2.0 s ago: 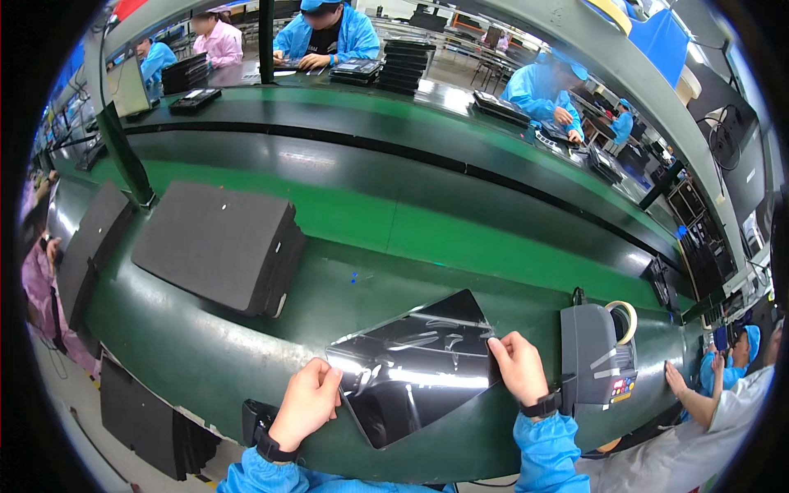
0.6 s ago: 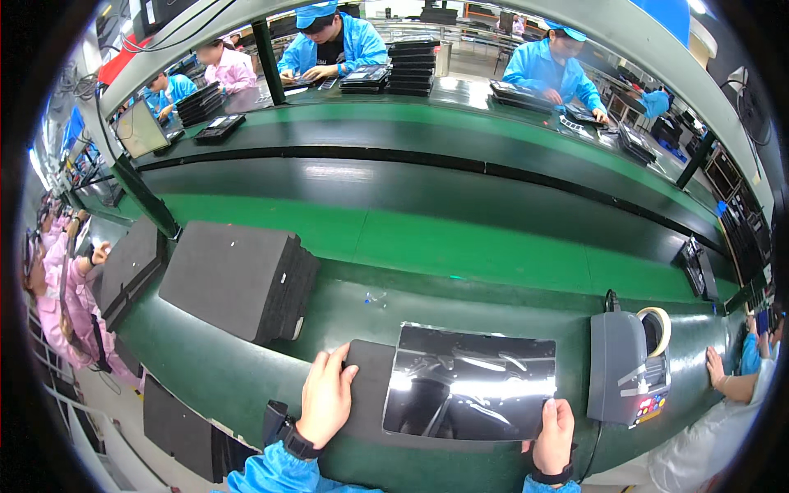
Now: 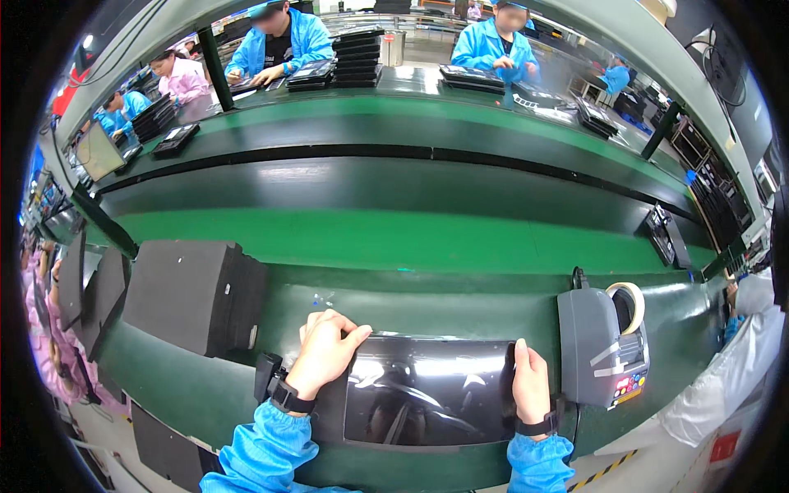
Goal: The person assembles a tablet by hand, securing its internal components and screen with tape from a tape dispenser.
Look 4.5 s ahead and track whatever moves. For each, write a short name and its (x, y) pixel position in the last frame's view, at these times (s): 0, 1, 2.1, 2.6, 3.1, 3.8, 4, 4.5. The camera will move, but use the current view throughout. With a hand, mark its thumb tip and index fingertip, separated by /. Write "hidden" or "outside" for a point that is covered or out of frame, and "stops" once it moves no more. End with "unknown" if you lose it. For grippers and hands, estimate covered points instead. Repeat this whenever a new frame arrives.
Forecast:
small piece of masking tape: hidden (611, 401) (611, 401) (610, 405) (622, 401) (494, 364) stops
left hand: (367, 332)/(353, 336) (357, 419)/(351, 372) (437, 343)/(431, 331) (456, 325)/(455, 322) (439, 320)/(440, 317) (444, 323)/(444, 322) (445, 323)/(445, 321) (458, 341)/(462, 302)
right hand: (520, 341)/(508, 357) (499, 420)/(498, 428) (495, 334)/(501, 343) (615, 413)/(597, 411) (620, 408)/(610, 412) (500, 360)/(493, 379) (498, 361)/(490, 381) (502, 366)/(512, 379)

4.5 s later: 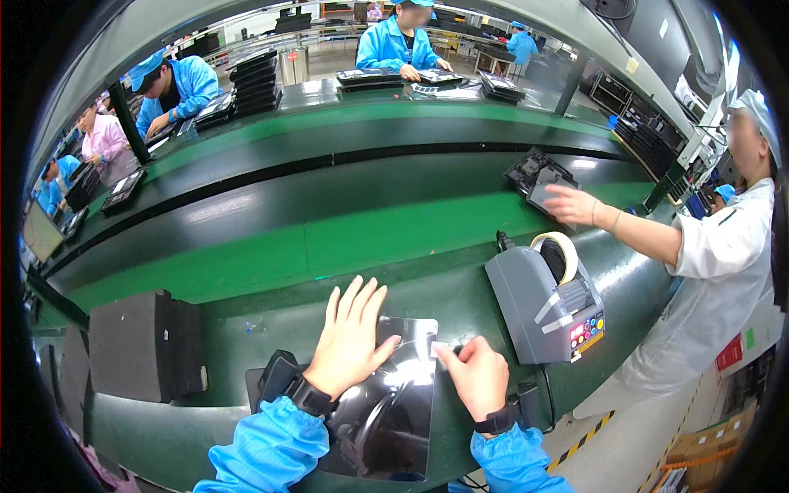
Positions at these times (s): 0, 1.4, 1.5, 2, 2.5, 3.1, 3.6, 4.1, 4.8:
black tablet with screen film: (377, 398) (381, 380) (372, 376) (373, 451) (414, 479) outside outside outside (321, 431)
small piece of masking tape: (439, 350) hidden hidden (462, 455) hidden hidden hidden hidden (433, 448)
small piece of masking tape: (576, 357) (576, 357) (576, 357) (576, 357) (614, 358) (371, 448) (352, 445) (301, 420) (247, 385)
left hand: (392, 337)/(383, 297) (287, 398)/(259, 363) (260, 437)/(244, 399) (251, 431)/(239, 409) (342, 449)/(326, 426) (353, 468)/(341, 442) (337, 465)/(323, 438) (319, 458)/(307, 433) (229, 412)/(216, 392)
right hand: (447, 350)/(462, 361) (461, 333)/(443, 353) (467, 339)/(442, 351) (571, 375)/(556, 378) (613, 363)/(608, 373) (374, 468)/(396, 453) (362, 460)/(357, 449) (341, 456)/(348, 440) (457, 407)/(435, 398)

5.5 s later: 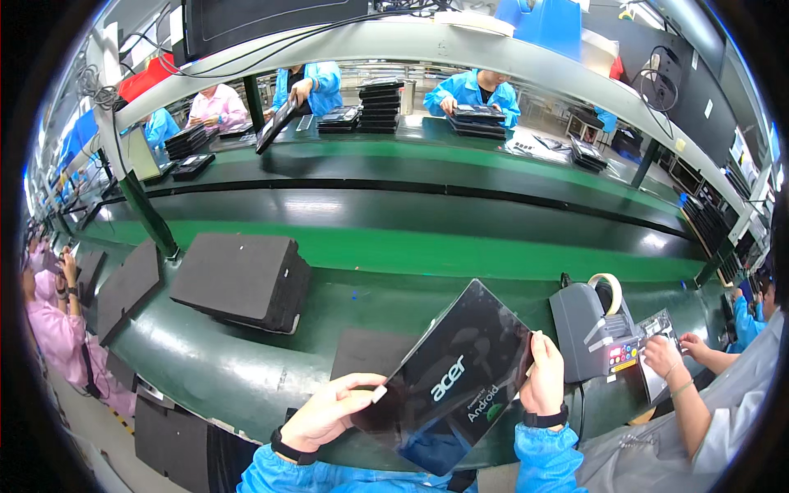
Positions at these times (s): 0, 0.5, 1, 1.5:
black tablet with screen film: (449, 378) (457, 310) (445, 223) (432, 221)
small piece of masking tape: (523, 371) (518, 353) (486, 250) (472, 238)
small piece of masking tape: (378, 393) (402, 260) (407, 197) (409, 196)
left hand: (371, 400)/(384, 385) (383, 302)/(394, 295) (393, 209)/(395, 218) (384, 193)/(379, 188)
right hand: (537, 335)/(525, 335) (548, 328)/(530, 320) (526, 343)/(516, 338) (510, 344)/(506, 341)

